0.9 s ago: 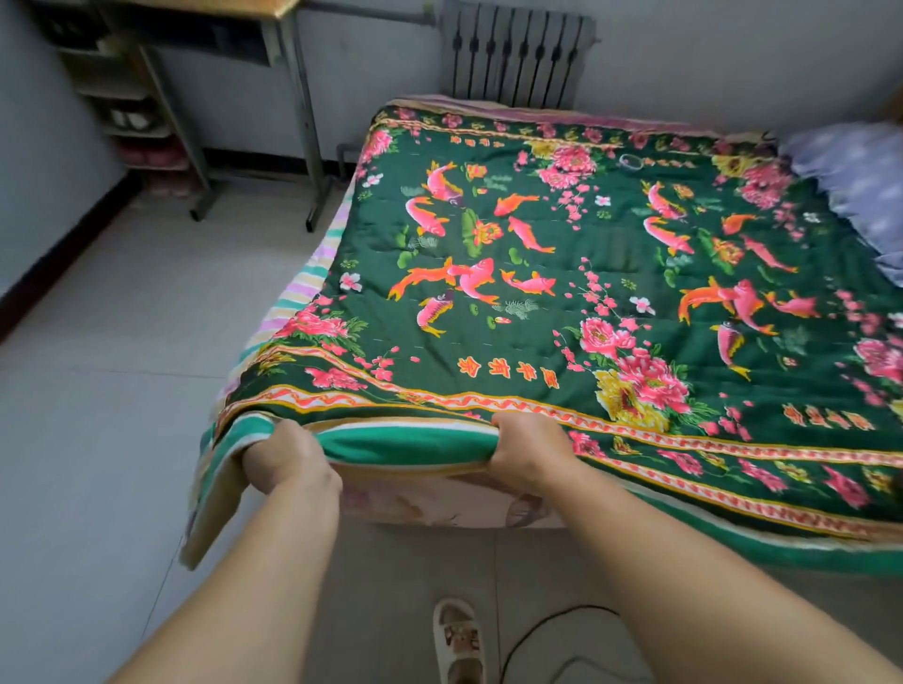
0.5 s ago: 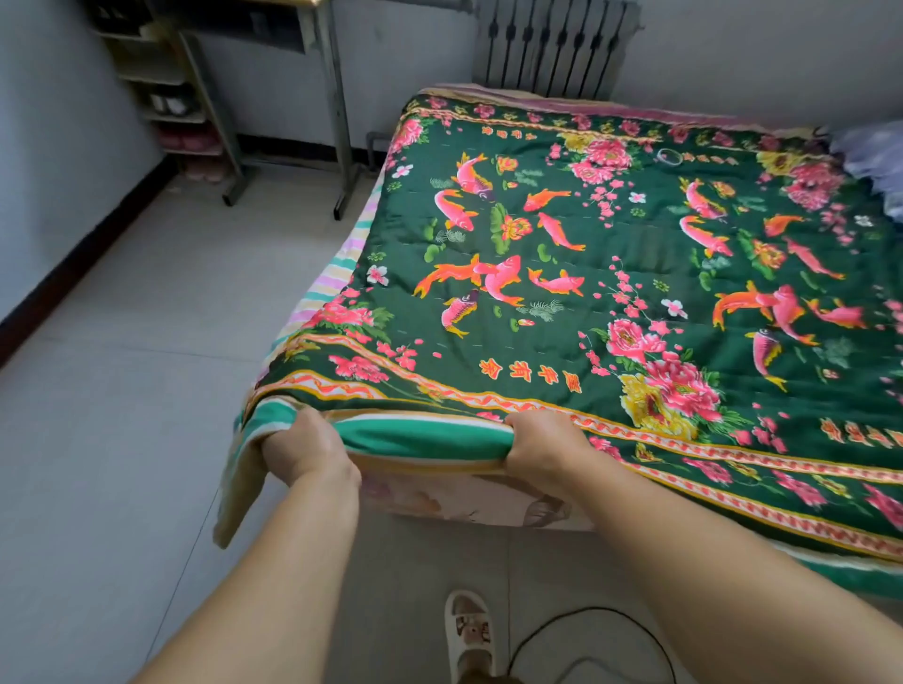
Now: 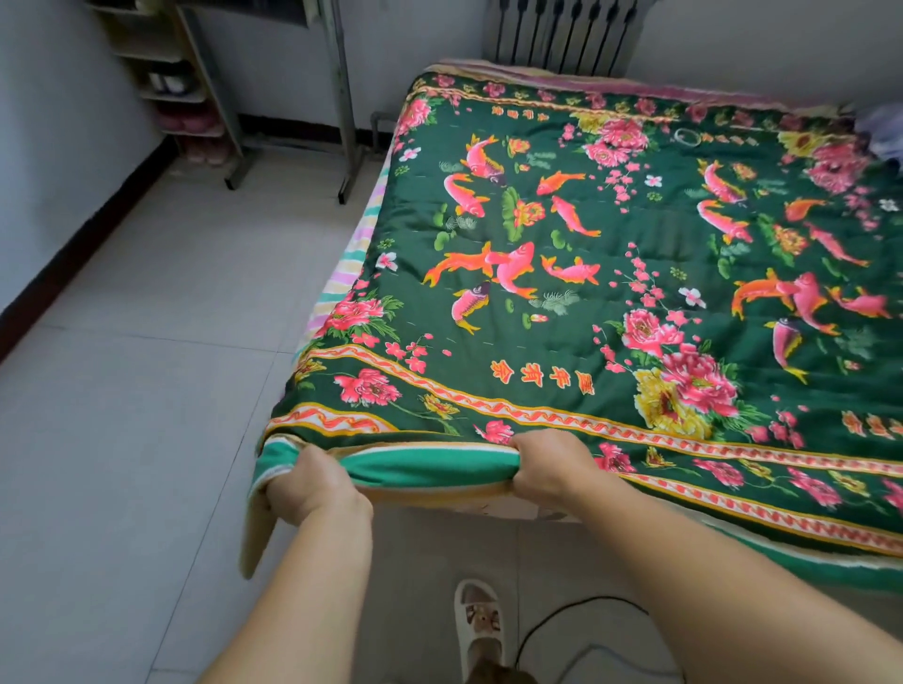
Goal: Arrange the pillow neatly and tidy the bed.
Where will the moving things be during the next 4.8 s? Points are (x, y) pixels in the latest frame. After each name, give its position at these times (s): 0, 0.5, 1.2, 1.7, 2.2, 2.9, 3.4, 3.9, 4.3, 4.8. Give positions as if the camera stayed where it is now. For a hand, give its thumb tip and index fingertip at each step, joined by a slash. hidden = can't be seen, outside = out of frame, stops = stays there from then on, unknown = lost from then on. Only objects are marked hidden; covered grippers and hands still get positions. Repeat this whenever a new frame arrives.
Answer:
green koi-pattern quilt with striped border: (638, 282) (624, 296) (640, 265) (640, 265) (640, 265) (640, 265) (640, 265) (616, 358) (605, 243) (584, 216)
left hand: (318, 461)/(307, 453) (313, 523)/(288, 519) (460, 388)/(446, 393) (446, 264)/(443, 260) (339, 176)/(334, 164) (324, 116)/(322, 105) (361, 184)/(365, 184) (379, 251)/(387, 256) (367, 203)/(364, 211) (357, 146)/(358, 158)
right hand: (523, 473)/(516, 464) (504, 524)/(501, 504) (588, 464)/(568, 467) (563, 345)/(546, 357) (405, 255)/(401, 266) (372, 171)/(376, 188) (398, 224)/(413, 227) (390, 261)/(425, 244) (338, 234)/(393, 241) (335, 212)/(357, 205)

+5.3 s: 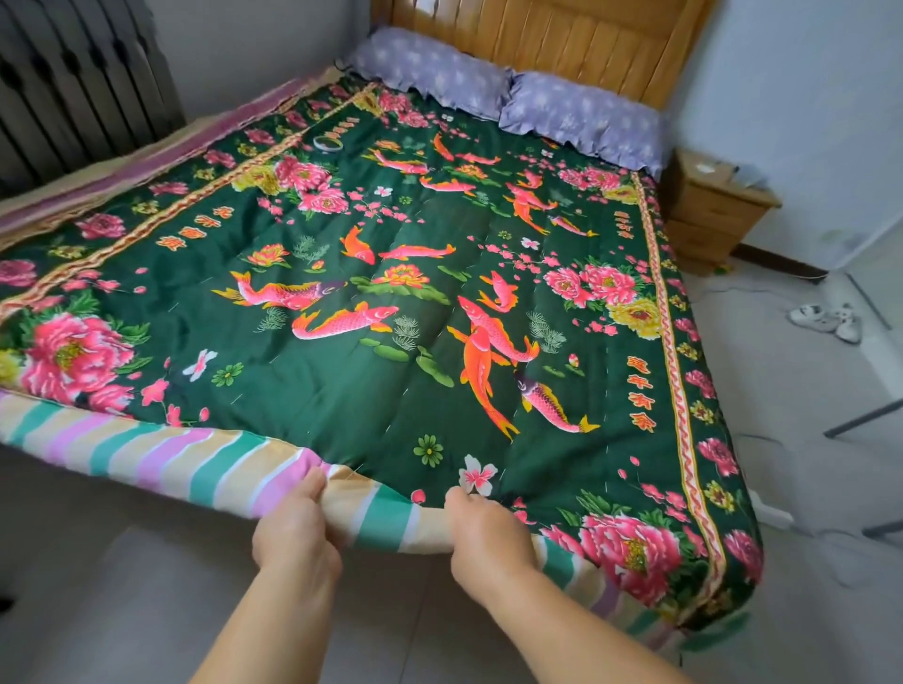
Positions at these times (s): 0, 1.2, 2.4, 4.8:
green koi-pattern quilt with striped border: (473, 251) (445, 248) (332, 199) (151, 137)
left hand: (330, 459)/(319, 467) (348, 450)/(353, 465) (17, 393)/(27, 415) outside
right hand: (481, 542)/(458, 514) (352, 508)/(339, 427) (148, 391)/(158, 375) outside

